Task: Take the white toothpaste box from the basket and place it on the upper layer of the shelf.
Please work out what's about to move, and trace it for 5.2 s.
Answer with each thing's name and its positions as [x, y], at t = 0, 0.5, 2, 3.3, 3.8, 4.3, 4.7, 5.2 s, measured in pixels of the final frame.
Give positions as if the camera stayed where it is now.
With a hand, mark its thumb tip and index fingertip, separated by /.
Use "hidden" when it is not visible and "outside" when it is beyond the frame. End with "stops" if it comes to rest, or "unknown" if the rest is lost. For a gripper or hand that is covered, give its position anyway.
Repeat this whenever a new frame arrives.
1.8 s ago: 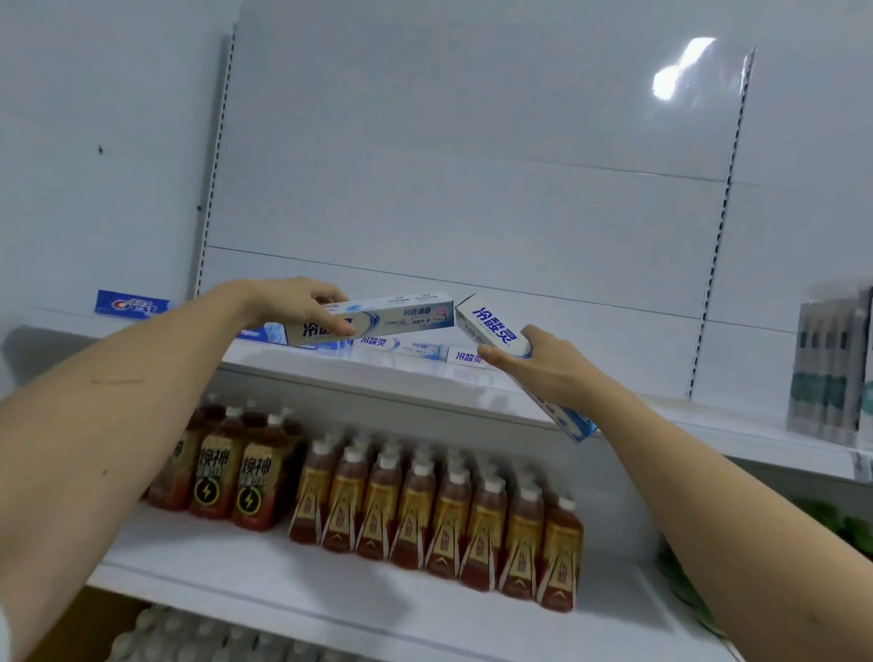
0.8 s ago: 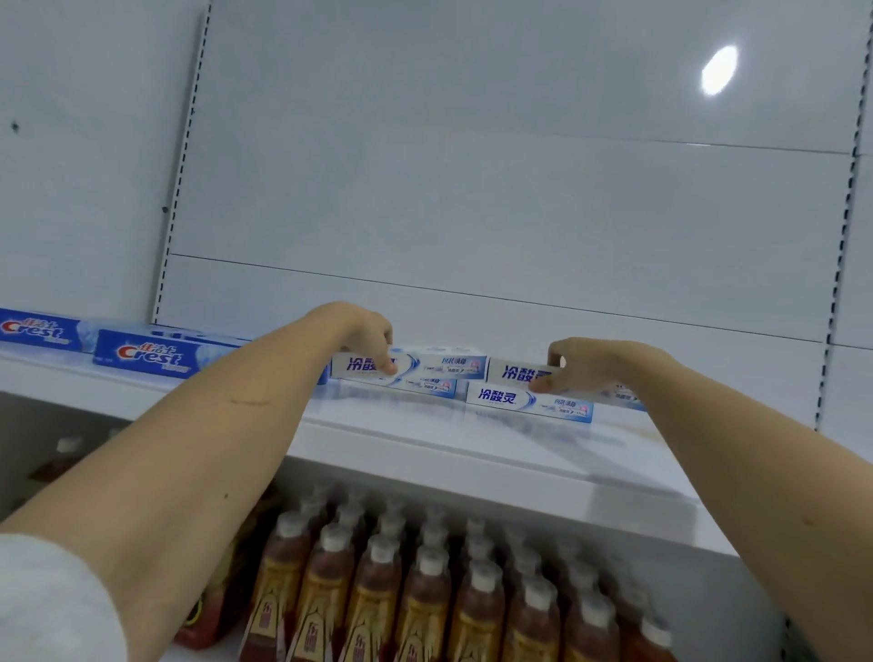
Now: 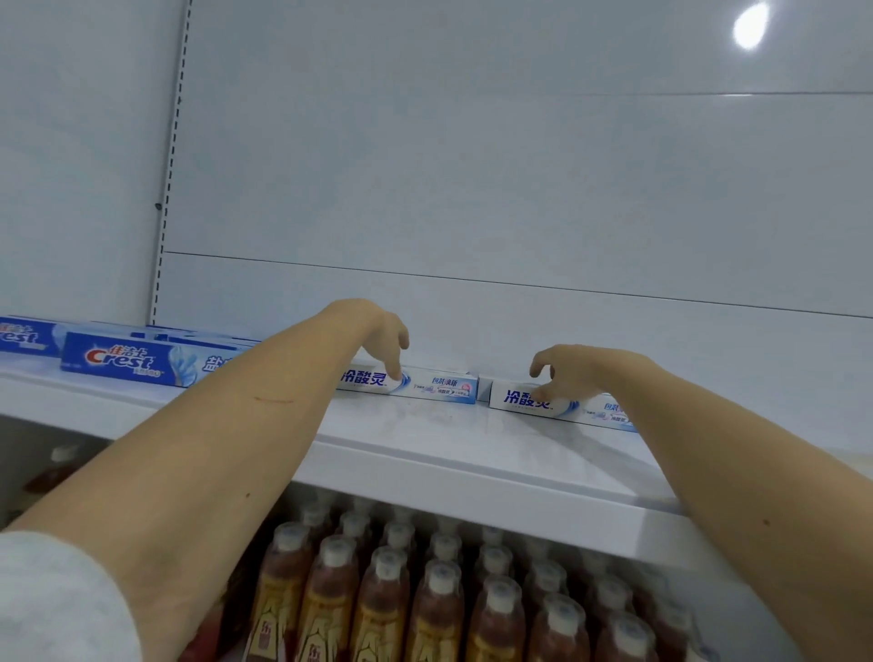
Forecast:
white toothpaste box: [566, 404] [571, 429] stops
left hand: [398, 374]/[401, 341] [407, 308]/[392, 312] outside unknown
right hand: [531, 393]/[531, 372] [500, 336]/[510, 336] outside unknown

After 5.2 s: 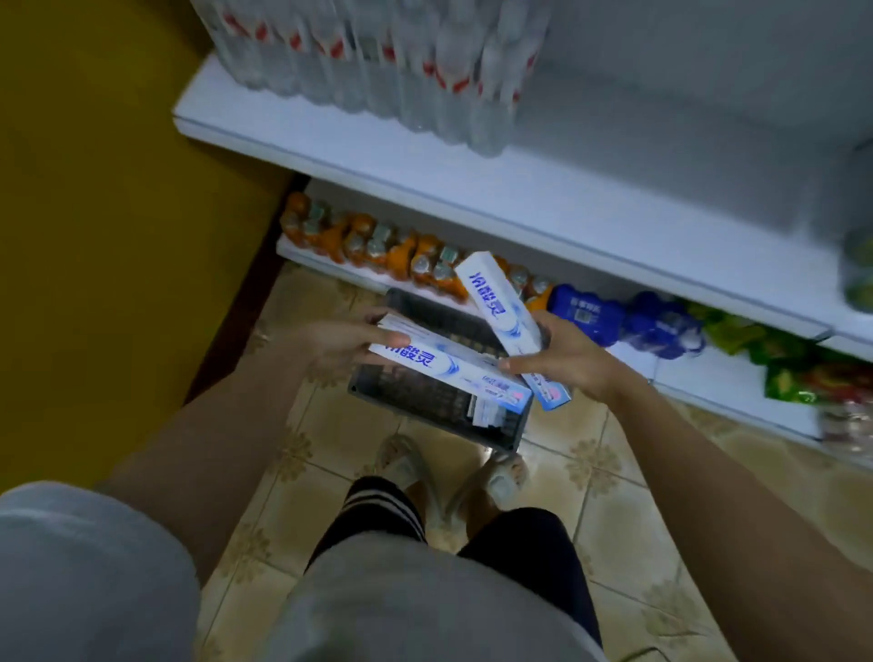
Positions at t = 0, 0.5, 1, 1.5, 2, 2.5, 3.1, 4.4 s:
white toothpaste box: [450, 366] [462, 241] [487, 165] hidden hidden hidden hidden hidden
white toothpaste box: [513, 329] [651, 185] [720, 84] hidden hidden hidden hidden hidden
left hand: [412, 346]/[411, 327] [388, 249]/[402, 223] [495, 185]/[483, 162] unknown
right hand: [499, 367]/[506, 332] [596, 242]/[623, 184] [670, 166]/[682, 90] unknown

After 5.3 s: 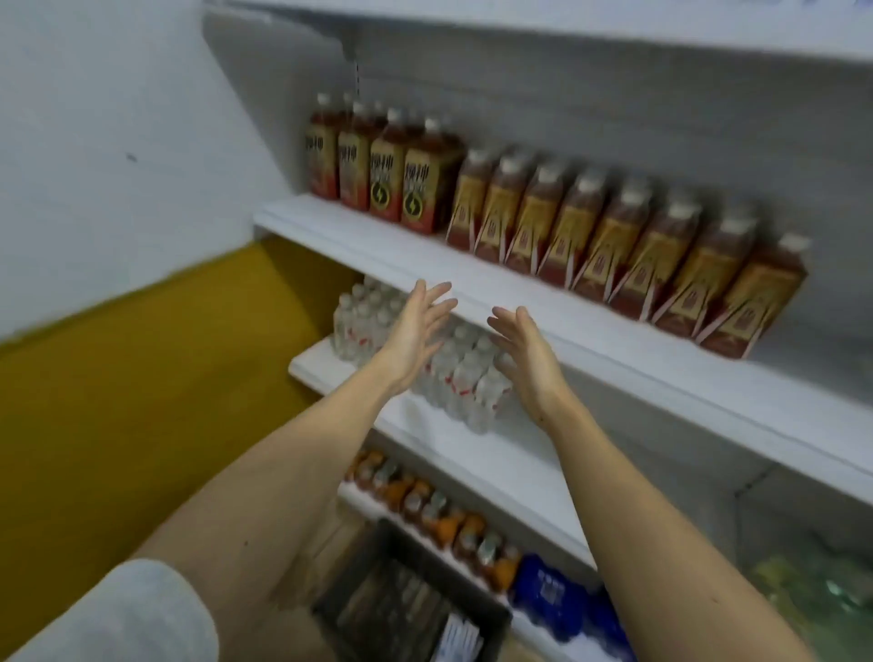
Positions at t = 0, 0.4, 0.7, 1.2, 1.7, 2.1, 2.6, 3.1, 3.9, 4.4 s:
white toothpaste box: [453, 639] [453, 639] [453, 639] [453, 639] [445, 645] [434, 647] [431, 650] [429, 645] [407, 593] [354, 551]
white toothpaste box: [468, 643] [468, 643] [468, 643] [468, 643] [455, 651] [449, 657] [443, 654] outside [438, 592] [418, 567]
left hand: [419, 290]/[450, 293] [406, 462]/[421, 468] [411, 571]/[421, 582] [438, 657]/[428, 649] outside/[436, 649] outside/[431, 660] outside outside/[438, 661] [416, 597]/[422, 602] [365, 522]/[377, 530]
right hand: [518, 317]/[492, 319] [480, 480]/[463, 488] [458, 581]/[454, 601] [460, 642]/[467, 634] [467, 640]/[471, 628] [465, 645]/[461, 634] [439, 659]/[450, 641] [453, 648]/[451, 655] [425, 572]/[419, 591] [410, 534]/[409, 547]

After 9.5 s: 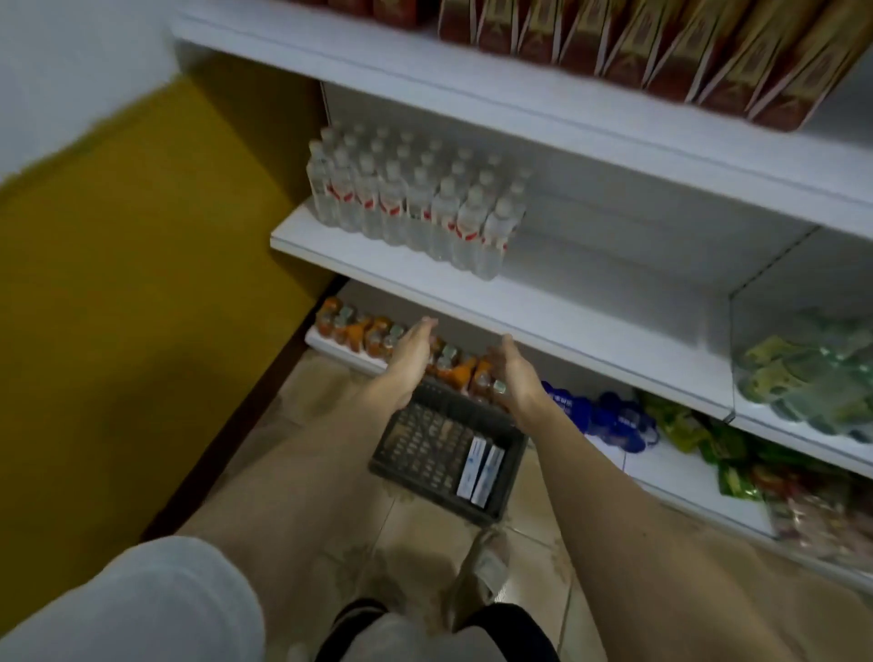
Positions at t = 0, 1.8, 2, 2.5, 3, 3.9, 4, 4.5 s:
white toothpaste box: [472, 467] [467, 461] [451, 453] [433, 453] [440, 433] [455, 361] [468, 336] [508, 259]
white toothpaste box: [488, 475] [485, 474] [478, 471] [469, 475] [471, 465] [495, 365] [509, 338] [546, 245]
left hand: [427, 318]/[439, 323] [475, 456]/[467, 448] [453, 442]/[457, 450] [443, 443]/[445, 449] [453, 418]/[457, 430] [448, 343]/[446, 338] [439, 304]/[435, 295] [476, 260]/[489, 233]
right hand: [504, 335]/[484, 350] [477, 470]/[487, 467] [475, 468]/[483, 464] [473, 458]/[467, 466] [464, 456]/[469, 450] [468, 373]/[482, 350] [481, 352]/[493, 329] [518, 271]/[524, 239]

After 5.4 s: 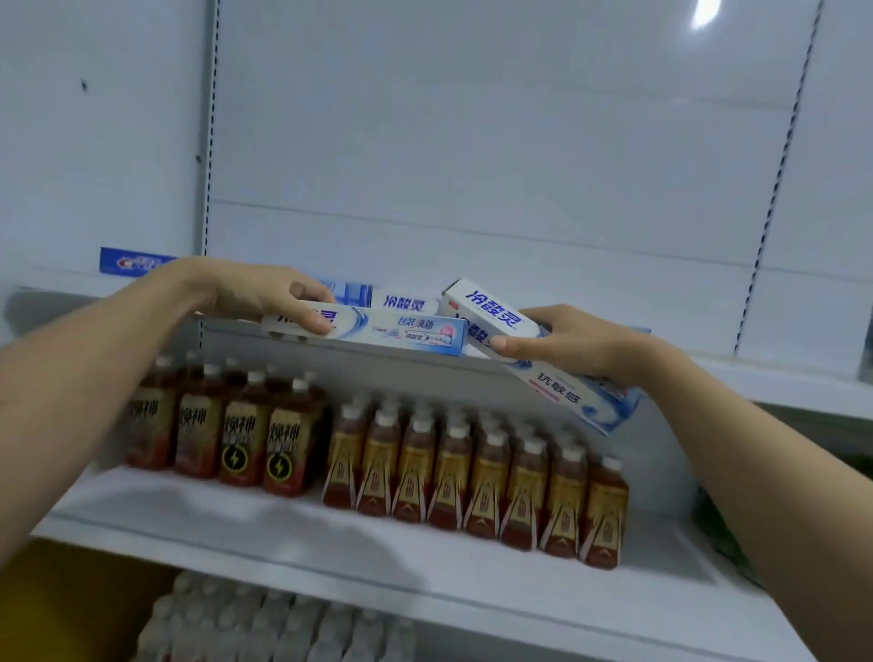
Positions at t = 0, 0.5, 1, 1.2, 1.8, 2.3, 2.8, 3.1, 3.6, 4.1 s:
white toothpaste box: [366, 328] [423, 282] [433, 313] stops
white toothpaste box: [543, 355] [616, 305] [605, 318] [585, 333] [591, 335] [584, 334] [584, 334] [584, 334] hidden hidden
left hand: [329, 335]/[336, 329] [404, 285]/[401, 280] [422, 326]/[414, 308] [426, 319]/[421, 306] [435, 312]/[431, 289] [423, 254]/[411, 258] [264, 251]/[260, 255] [134, 234]/[146, 243] [67, 207]/[82, 210] [145, 268]/[148, 231]
right hand: [492, 339]/[489, 339] [558, 252]/[579, 307] [571, 307]/[584, 317] [560, 325]/[561, 319] [562, 328]/[561, 307] [482, 288]/[496, 280] [310, 260]/[313, 282] [174, 253]/[199, 274] [107, 252]/[139, 244] [181, 265]/[201, 257]

